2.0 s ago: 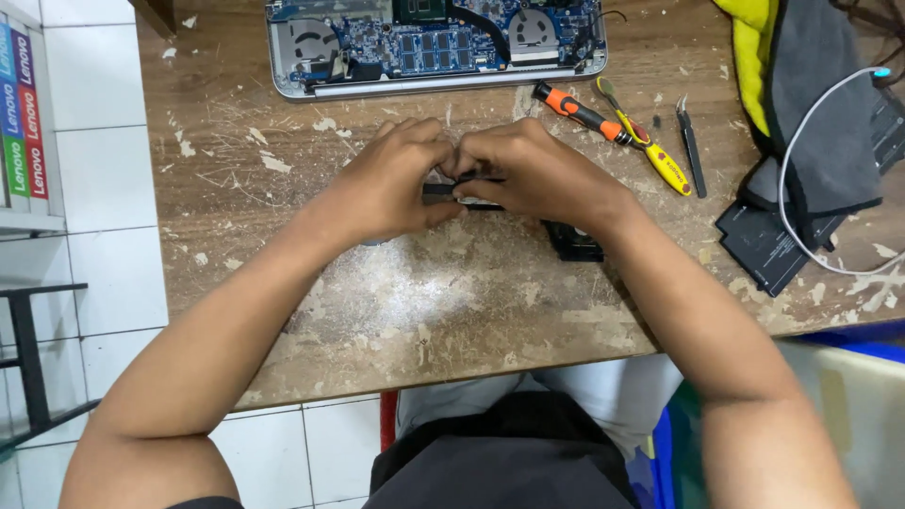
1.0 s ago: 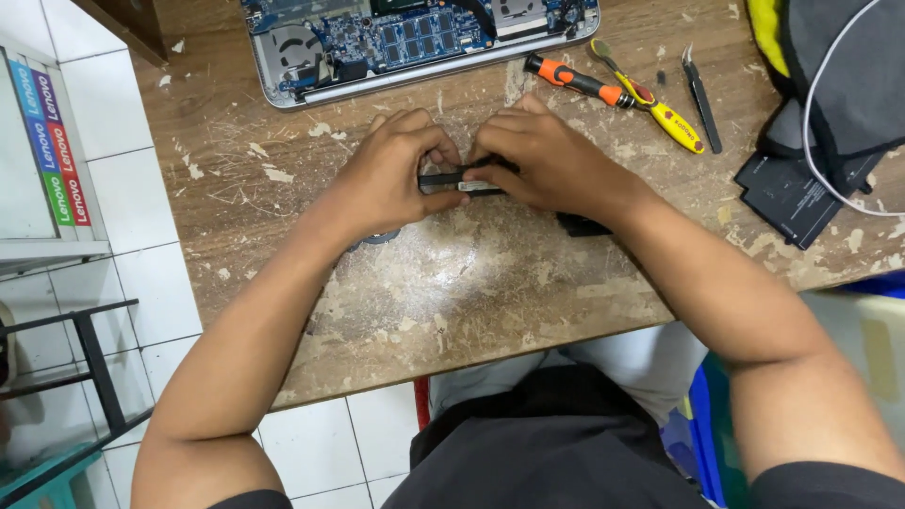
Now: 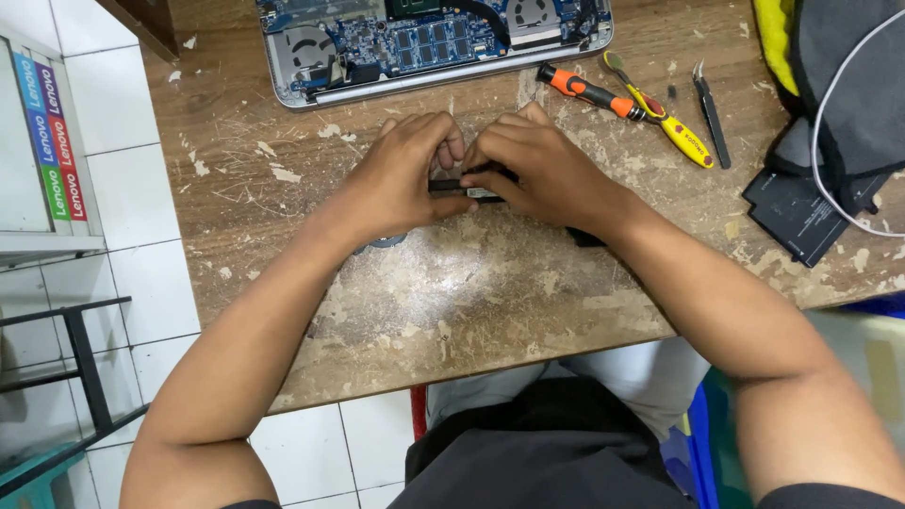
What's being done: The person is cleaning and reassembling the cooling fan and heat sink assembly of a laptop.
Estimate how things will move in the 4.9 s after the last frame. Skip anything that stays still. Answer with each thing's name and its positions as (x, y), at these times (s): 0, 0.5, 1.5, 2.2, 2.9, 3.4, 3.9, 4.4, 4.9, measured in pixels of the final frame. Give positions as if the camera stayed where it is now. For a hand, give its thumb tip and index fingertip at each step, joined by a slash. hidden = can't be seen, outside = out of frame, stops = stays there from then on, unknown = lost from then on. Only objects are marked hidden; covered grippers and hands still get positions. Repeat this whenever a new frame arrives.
right hand: (464, 181)/(479, 175) (486, 173)/(504, 161) (493, 177)/(493, 170) (484, 185)/(490, 180) (485, 170)/(495, 167) (476, 181)/(490, 174) (489, 182)/(489, 178) (498, 180)/(499, 179) (478, 188)/(487, 184)

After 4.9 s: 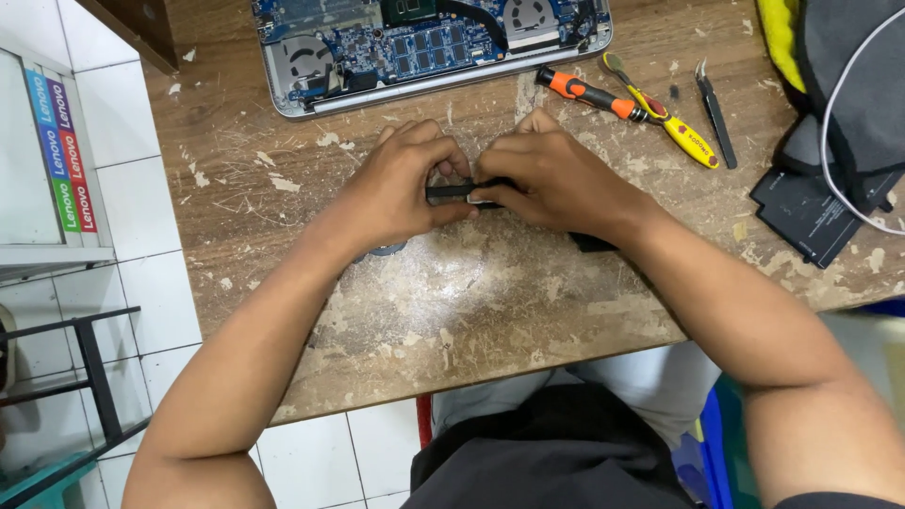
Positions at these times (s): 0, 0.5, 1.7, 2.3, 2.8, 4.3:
right hand: (476, 195)/(486, 190) (491, 189)/(491, 183) (487, 208)/(490, 200) (507, 210)/(499, 204) (507, 205)/(525, 196) (502, 204)/(531, 186)

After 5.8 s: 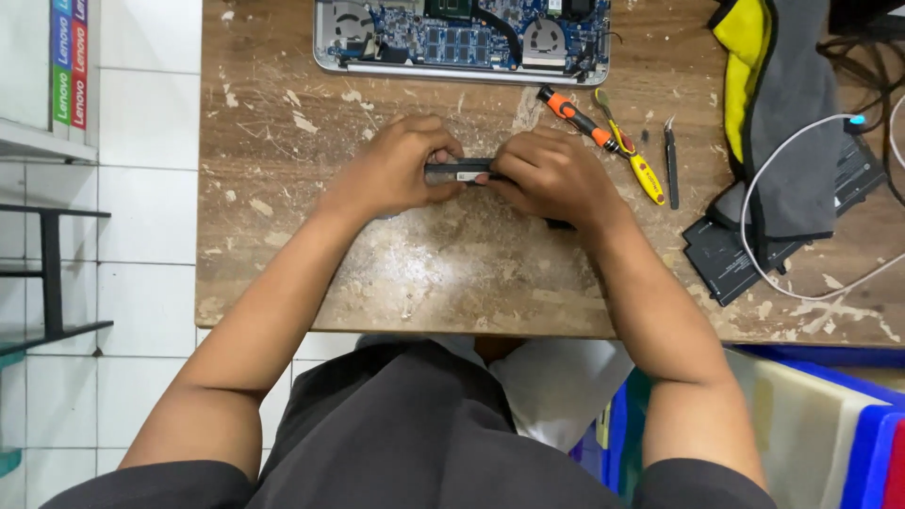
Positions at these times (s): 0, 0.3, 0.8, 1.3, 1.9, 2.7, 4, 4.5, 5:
black dual-fan heat sink assembly: (462, 171) (462, 172) (465, 170) (457, 180) (452, 191) (462, 203) stops
small black tape strip: hidden hidden hidden hidden (492, 226) (496, 215) (486, 195) (481, 190) (478, 190)
left hand: (457, 192)/(454, 160) (466, 194)/(461, 162) (463, 191)/(459, 160) (453, 196)/(453, 169) (449, 207)/(447, 177) (460, 212)/(462, 188) (482, 197)/(492, 183) (488, 196)/(490, 170) (486, 197)/(474, 185)
right hand: (486, 174)/(504, 174) (485, 179)/(505, 185) (482, 178)/(502, 181) (476, 168)/(494, 169) (486, 228)/(490, 218) (498, 220)/(492, 210) (585, 406)/(617, 434) (572, 439)/(586, 470) (571, 411)/(578, 443)

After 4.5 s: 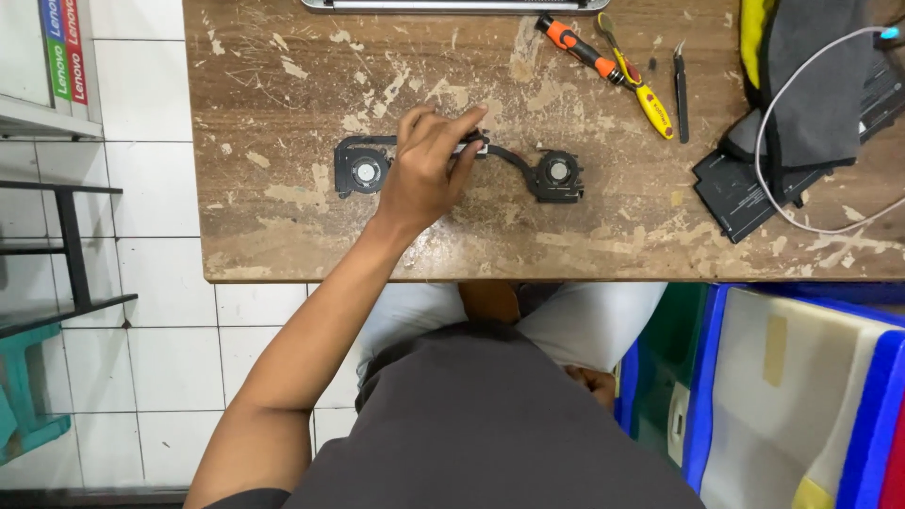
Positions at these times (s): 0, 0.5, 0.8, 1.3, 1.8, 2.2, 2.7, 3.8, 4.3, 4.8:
small black tape strip: (474, 136) (470, 137) (470, 135) (473, 126) (469, 121) (473, 124) (463, 127) (428, 120) (451, 125) (470, 142)
left hand: (481, 143)/(481, 113) (479, 143)/(466, 130) (477, 141)/(469, 132) (482, 134)/(474, 117) (477, 119)/(472, 112) (478, 134)/(484, 100) (469, 137)/(476, 99) (432, 125)/(444, 81) (452, 135)/(472, 84) (476, 152)/(461, 105)
right hand: (576, 390)/(590, 418) (575, 363)/(582, 393) (574, 363)/(564, 381) (575, 365)/(590, 392) (575, 365)/(592, 392) (575, 365)/(589, 392) (575, 365)/(589, 394) (574, 362)/(589, 392) (574, 363)/(590, 391) (543, 216)/(568, 236)

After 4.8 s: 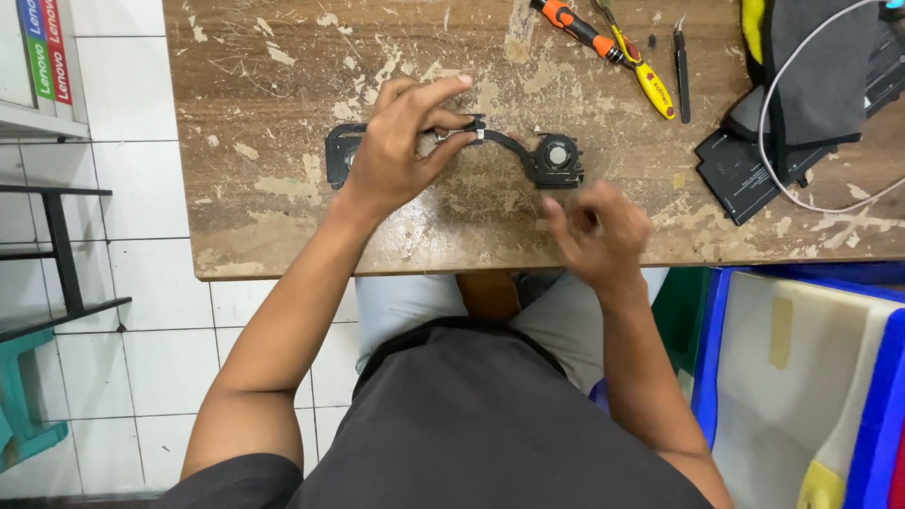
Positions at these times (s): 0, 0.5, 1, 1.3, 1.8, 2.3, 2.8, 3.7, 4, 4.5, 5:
black dual-fan heat sink assembly: (457, 136) (457, 136) (457, 136) (457, 136) (446, 122) (461, 104) (457, 108) (454, 120) stops
small black tape strip: (471, 126) (481, 141) (482, 143) (480, 142) (480, 83) (501, 63) (481, 92) (457, 106) (460, 105) (464, 104) (468, 103)
left hand: (477, 137)/(461, 86) (483, 147)/(462, 101) (480, 152)/(478, 103) (454, 148)/(449, 108) (453, 143)/(441, 112) (456, 127)/(474, 77) (450, 141)/(468, 91) (445, 149)/(457, 111) stops
right hand: (549, 200)/(575, 220) (478, 156)/(478, 136) (488, 149)/(487, 142) (495, 145)/(494, 138) (482, 75)/(484, 65) (494, 76)/(491, 30) (490, 87)/(506, 85) (469, 107)/(475, 116) (488, 102)/(489, 114) (465, 110)/(465, 121) (497, 102)/(500, 108)

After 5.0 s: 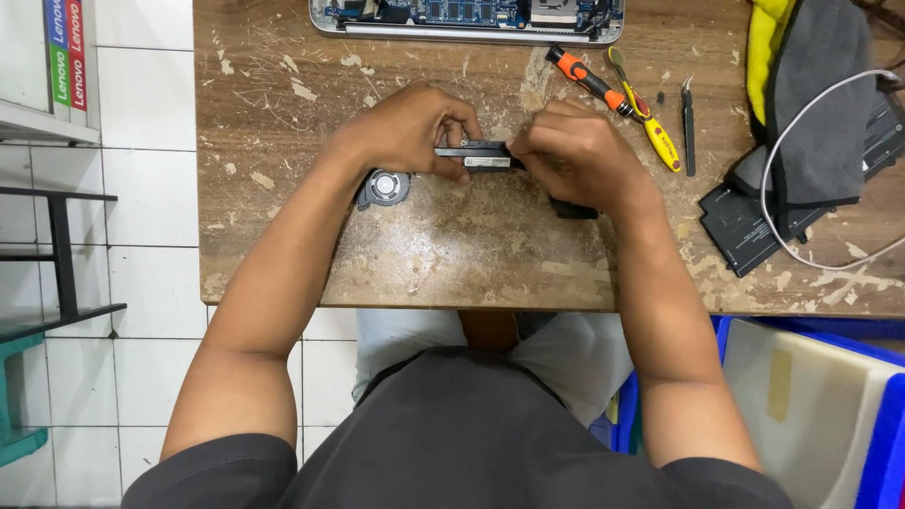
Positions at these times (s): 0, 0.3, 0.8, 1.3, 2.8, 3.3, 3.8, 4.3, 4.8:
left hand: (464, 188)/(475, 146) (463, 188)/(473, 148) (462, 186)/(477, 146) (466, 190)/(477, 150) (461, 194)/(476, 152) (458, 153)/(483, 147) (471, 150)/(481, 148) (474, 144)/(480, 147) (475, 144)/(479, 148)
right hand: (517, 147)/(520, 153) (485, 154)/(490, 162) (498, 142)/(502, 152) (505, 152)/(501, 154) (486, 160)/(487, 151) (496, 168)/(485, 149) (484, 169)/(475, 153) (471, 179)/(465, 167) (494, 156)/(510, 151)

